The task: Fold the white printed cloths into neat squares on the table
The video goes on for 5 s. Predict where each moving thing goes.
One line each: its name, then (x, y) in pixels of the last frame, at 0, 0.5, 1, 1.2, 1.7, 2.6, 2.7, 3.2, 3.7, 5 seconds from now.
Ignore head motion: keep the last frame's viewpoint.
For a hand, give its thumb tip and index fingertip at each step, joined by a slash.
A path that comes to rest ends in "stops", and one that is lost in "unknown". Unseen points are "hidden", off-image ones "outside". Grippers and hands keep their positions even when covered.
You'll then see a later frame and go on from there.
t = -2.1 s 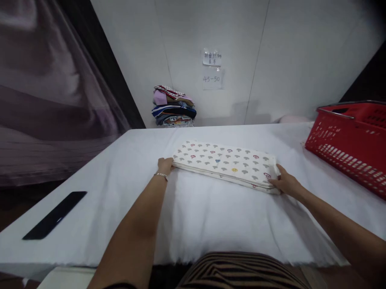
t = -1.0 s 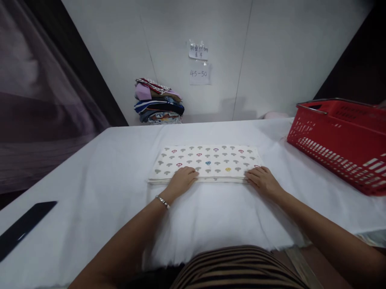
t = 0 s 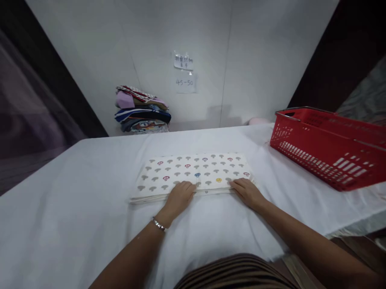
white mushroom-print cloth: (194, 175) (192, 174) (198, 176) (201, 176) (199, 178) (193, 180) (192, 181) stops
left hand: (192, 192)/(196, 190) (191, 191)/(194, 194) (195, 196)/(193, 198) (194, 194)/(188, 197) (130, 195)/(128, 203) (132, 202)/(133, 209) (131, 202)/(133, 209) (125, 200)/(130, 207) (131, 203)/(130, 203) (129, 203)/(125, 203)
right hand: (236, 190)/(228, 184) (249, 189)/(242, 185) (215, 188)/(210, 178) (214, 191)/(209, 180) (209, 190)/(205, 184) (134, 198)/(137, 202) (133, 197)/(136, 201) (133, 203)/(135, 203) (133, 194)/(138, 195) (131, 203)/(130, 204)

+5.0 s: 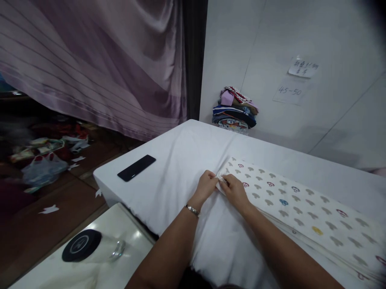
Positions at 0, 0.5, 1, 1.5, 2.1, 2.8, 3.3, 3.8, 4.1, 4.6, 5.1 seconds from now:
white mushroom-print cloth: (288, 203) (287, 199) (281, 194) (275, 192) (279, 195) (288, 201) (294, 205) stops
left hand: (217, 179)/(215, 177) (222, 176)/(216, 176) (218, 179)/(214, 174) (217, 180)/(213, 175) (218, 180)/(214, 175) (217, 182)/(215, 177) (265, 207)/(264, 206) (266, 206)/(265, 208) (265, 206)/(262, 209) (260, 203)/(262, 207) (266, 209)/(267, 210)
right hand: (221, 181)/(219, 180) (222, 185)/(221, 171) (275, 214)/(267, 202) outside (379, 262)/outside outside (323, 243)/(309, 237) (322, 236)/(311, 232) (322, 240)/(310, 236) (326, 237)/(311, 232) (325, 244)/(310, 237)

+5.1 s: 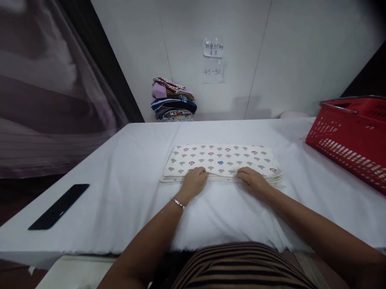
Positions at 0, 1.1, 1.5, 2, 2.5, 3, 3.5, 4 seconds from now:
right hand: (242, 178)/(235, 179) (240, 177)/(234, 176) (237, 179)/(232, 179) (239, 178)/(234, 178) (238, 179)/(230, 175) (235, 179)/(229, 176) (234, 176)/(231, 178) (255, 180)/(248, 176)

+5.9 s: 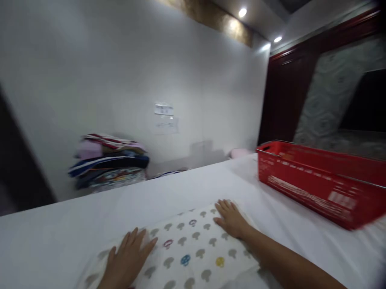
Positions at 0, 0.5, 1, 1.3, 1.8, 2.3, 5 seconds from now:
white mushroom-print cloth: (180, 255) (180, 255) (180, 255) (180, 255) (180, 255) (180, 255) (195, 273)
right hand: (214, 221)/(213, 206) (196, 220)/(197, 202) (185, 234)/(185, 217) (222, 219)/(219, 205) (233, 226)/(228, 212) (228, 272)/(218, 245) unknown

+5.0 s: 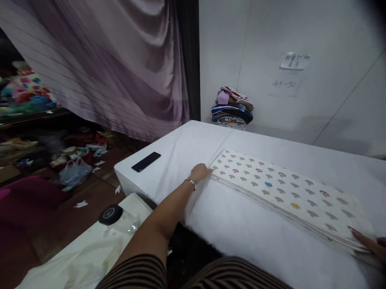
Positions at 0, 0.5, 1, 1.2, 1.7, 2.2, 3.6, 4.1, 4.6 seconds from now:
white mushroom-print cloth: (274, 186) (274, 185) (273, 182) (269, 182) (273, 185) (280, 185) (238, 172) stops
left hand: (213, 170)/(207, 173) (214, 168)/(214, 163) (231, 170)/(230, 167) (251, 174)/(252, 167) (276, 181)/(271, 173) (282, 174)/(277, 168) (212, 149)/(225, 154) unknown

